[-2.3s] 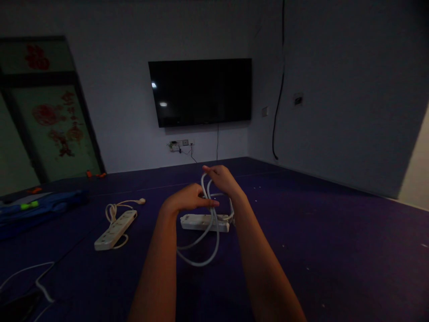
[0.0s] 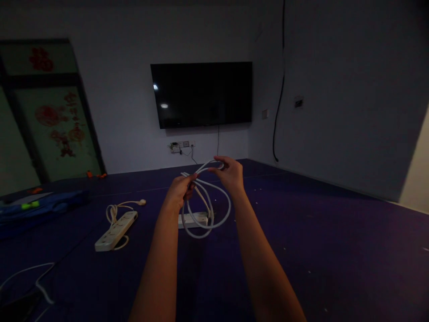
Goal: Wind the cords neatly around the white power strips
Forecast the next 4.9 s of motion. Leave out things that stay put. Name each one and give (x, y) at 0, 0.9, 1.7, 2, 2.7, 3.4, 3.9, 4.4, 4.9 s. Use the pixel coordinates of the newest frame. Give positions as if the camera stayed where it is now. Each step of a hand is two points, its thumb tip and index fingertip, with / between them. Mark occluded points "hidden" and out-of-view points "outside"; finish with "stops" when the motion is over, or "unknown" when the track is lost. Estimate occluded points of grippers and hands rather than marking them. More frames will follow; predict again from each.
white power strip with blue sockets and cord: (192, 220) (190, 221) (188, 221) (188, 221) (183, 223) stops
left hand: (198, 175)/(196, 180) (187, 167)/(186, 174) (182, 166)/(194, 179) (197, 180)/(191, 187) (199, 179)/(195, 178) (195, 175)/(189, 177) (192, 172)/(187, 174) (182, 172)/(180, 179) (188, 176)/(179, 171)
right hand: (209, 166)/(213, 158) (201, 182)/(197, 188) (204, 181)/(207, 184) (204, 180)/(210, 183) (207, 191)/(205, 178) (213, 172)/(207, 163) (203, 173)/(201, 167) (200, 170)/(198, 174) (203, 168)/(202, 165)

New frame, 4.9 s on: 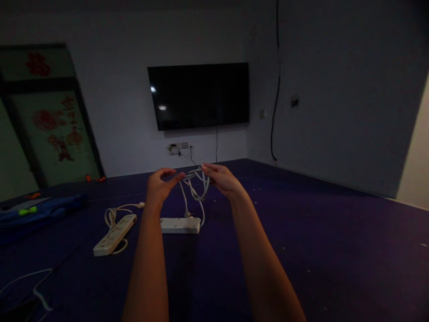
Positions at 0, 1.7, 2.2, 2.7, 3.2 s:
left hand: (184, 177)/(176, 173) (193, 185)/(187, 174) (186, 193)/(175, 177) (175, 211)/(167, 195) (175, 221)/(165, 206)
right hand: (199, 169)/(198, 167) (213, 156)/(204, 149) (220, 165)/(215, 165) (201, 202)/(201, 205) (199, 222)/(199, 223)

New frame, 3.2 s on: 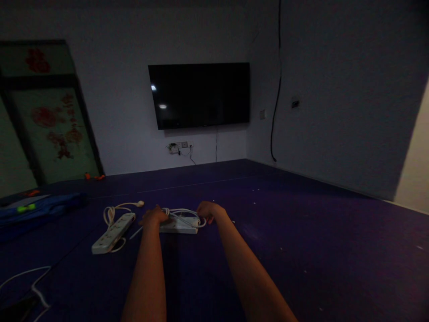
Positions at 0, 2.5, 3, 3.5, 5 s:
white power strip with blue sockets and cord: (177, 224) hidden (144, 221) hidden (147, 222)
right hand: (198, 221)/(198, 223) (174, 227)/(176, 224) (162, 216)/(164, 213) (181, 213)/(187, 219) (211, 235)/(203, 220)

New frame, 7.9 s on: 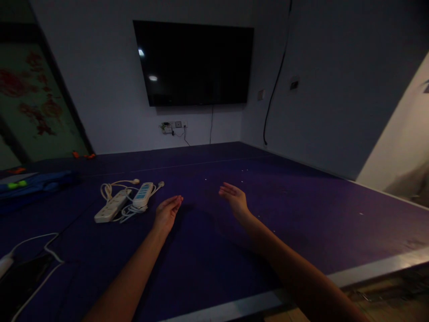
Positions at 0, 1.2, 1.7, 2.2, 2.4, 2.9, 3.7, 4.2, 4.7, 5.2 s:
white power strip with blue sockets and cord: (143, 197) hidden (144, 192) (152, 190) (159, 182) (170, 181) (171, 176) (187, 189) (186, 192) (186, 193)
right hand: (219, 191)/(222, 188) (212, 197)/(218, 208) (208, 200)/(214, 212) (208, 200)/(213, 212) (207, 200)/(212, 211) (176, 215)/(176, 203) (218, 148)/(220, 153) (211, 155)/(218, 161) (204, 152)/(212, 160) (200, 145)/(205, 154)

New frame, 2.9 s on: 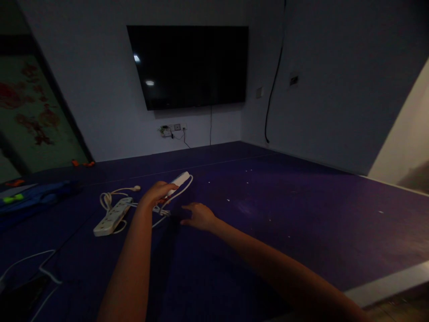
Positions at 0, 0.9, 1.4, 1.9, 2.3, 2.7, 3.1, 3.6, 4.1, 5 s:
white power strip with blue sockets and cord: (173, 187) (174, 182) (192, 195) (191, 198) (191, 201) stops
left hand: (178, 188)/(176, 190) (176, 197)/(171, 190) (194, 212)/(191, 201) (192, 215)/(187, 204) (183, 158)/(178, 160) (199, 167)/(191, 169) (194, 168)/(192, 175) (194, 171)/(195, 176) (185, 169)/(187, 177) (186, 172)/(186, 177)
right hand: (181, 224)/(180, 210) (222, 149)/(224, 155) (215, 157)/(223, 164) (209, 155)/(217, 163) (203, 147)/(209, 157) (196, 148)/(201, 159) (199, 149)/(198, 158) (201, 152)/(201, 163) (194, 155)/(194, 155) (194, 167)/(195, 168)

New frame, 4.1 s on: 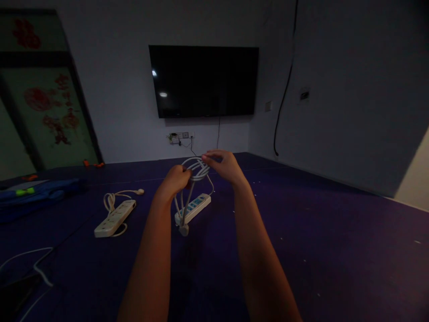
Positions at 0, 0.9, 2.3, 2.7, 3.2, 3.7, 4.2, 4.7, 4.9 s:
left hand: (191, 174)/(192, 182) (193, 176)/(191, 182) (205, 184)/(205, 184) (215, 190)/(217, 161) (193, 163)/(190, 164) (192, 167)/(185, 173) (190, 163)/(184, 168) (177, 160)/(173, 159) (175, 160)/(170, 160)
right hand: (201, 159)/(202, 159) (201, 172)/(202, 173) (231, 168)/(236, 165) (229, 158)/(231, 157) (243, 154)/(245, 152) (260, 163)/(261, 159) (225, 172)/(226, 175) (225, 166)/(225, 173) (222, 153)/(223, 165)

